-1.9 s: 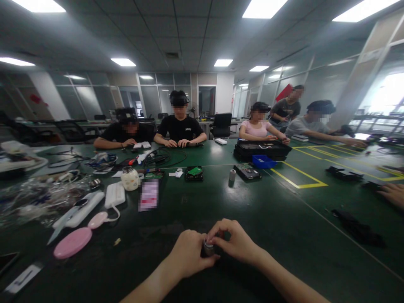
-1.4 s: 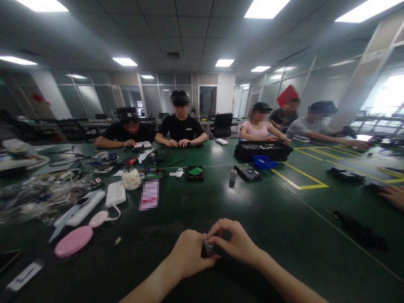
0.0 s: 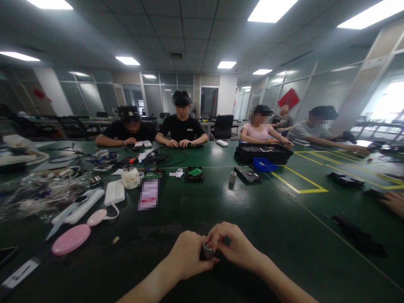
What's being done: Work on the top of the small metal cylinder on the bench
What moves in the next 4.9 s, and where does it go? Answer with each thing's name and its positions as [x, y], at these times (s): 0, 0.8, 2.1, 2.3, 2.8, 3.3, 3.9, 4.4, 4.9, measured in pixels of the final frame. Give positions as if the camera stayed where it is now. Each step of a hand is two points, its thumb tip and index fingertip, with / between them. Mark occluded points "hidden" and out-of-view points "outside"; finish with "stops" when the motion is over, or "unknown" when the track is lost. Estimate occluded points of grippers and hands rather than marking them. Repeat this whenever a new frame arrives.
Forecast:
right hand: [213, 242]/[212, 252] [211, 241]/[209, 243] [211, 241]/[208, 246] [215, 229]/[213, 231] [216, 231]/[214, 226] [209, 238]/[210, 239] [210, 242]/[209, 245] [206, 247]/[208, 246] [218, 251]/[205, 233]

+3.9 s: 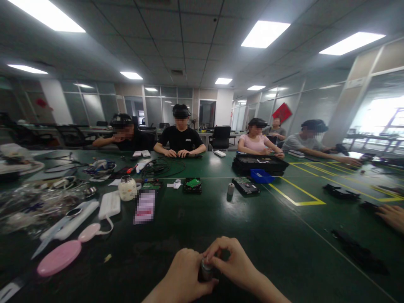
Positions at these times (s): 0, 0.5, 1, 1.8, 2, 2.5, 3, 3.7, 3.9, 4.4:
right hand: [207, 259]/[206, 263] [203, 266]/[205, 264] [215, 269]/[203, 250] [211, 270]/[202, 251] [213, 269]/[203, 261] [208, 264]/[203, 256] [209, 262]/[206, 260] [206, 261]/[204, 257] [205, 265]/[201, 260] [198, 268]/[204, 258]

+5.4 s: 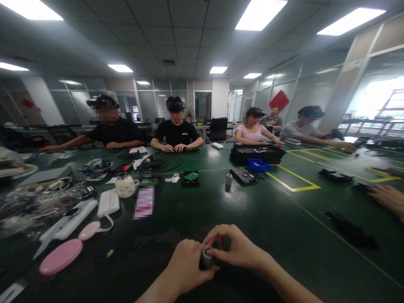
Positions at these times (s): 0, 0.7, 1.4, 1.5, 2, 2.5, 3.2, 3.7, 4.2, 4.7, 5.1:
right hand: [211, 255]/[205, 245] [208, 251]/[203, 242] [212, 233]/[212, 232] [212, 237]/[212, 236] [213, 238]/[210, 234] [207, 254]/[205, 249] [199, 256]/[200, 249] [208, 255]/[205, 250] [217, 244]/[211, 238] [211, 242]/[210, 233] [206, 254]/[206, 247]

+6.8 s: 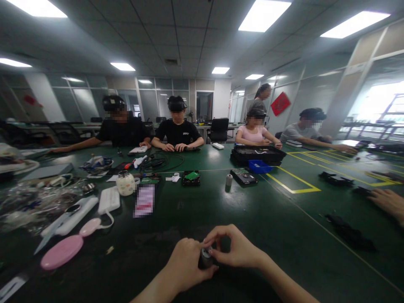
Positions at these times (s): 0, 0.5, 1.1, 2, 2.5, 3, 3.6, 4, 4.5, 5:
right hand: [212, 254]/[204, 245] [212, 254]/[204, 241] [208, 253]/[202, 241] [213, 255]/[204, 243] [212, 254]/[204, 238] [209, 254]/[201, 237] [204, 246]/[204, 241] [213, 232]/[213, 233] [213, 232]/[212, 228] [204, 252]/[205, 248]

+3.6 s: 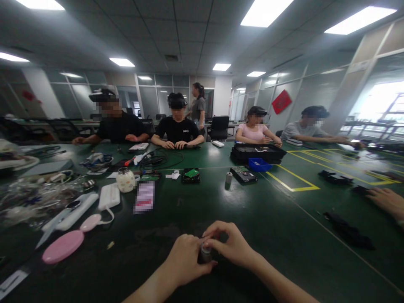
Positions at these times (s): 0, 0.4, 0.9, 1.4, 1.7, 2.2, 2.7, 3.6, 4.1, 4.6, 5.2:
right hand: [204, 242]/[203, 237] [213, 229]/[212, 229] [212, 228]/[212, 224] [204, 248]/[205, 244] [200, 250]/[203, 244] [208, 249]/[203, 240] [213, 250]/[204, 240] [212, 252]/[202, 235] [209, 251]/[201, 235] [202, 247]/[199, 235] [206, 245]/[205, 246]

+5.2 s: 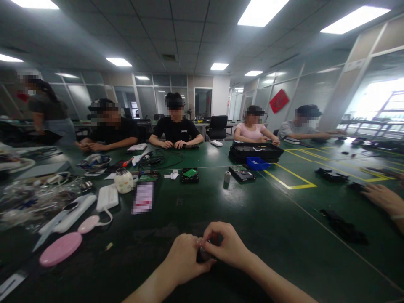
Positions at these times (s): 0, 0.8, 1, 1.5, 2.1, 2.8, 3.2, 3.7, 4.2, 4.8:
right hand: [204, 244]/[204, 244] [200, 245]/[199, 241] [202, 247]/[200, 243] [212, 251]/[198, 240] [210, 250]/[200, 237] [210, 250]/[200, 236] [210, 250]/[200, 234] [209, 247]/[200, 221] [216, 232]/[207, 213] [222, 252]/[221, 241]

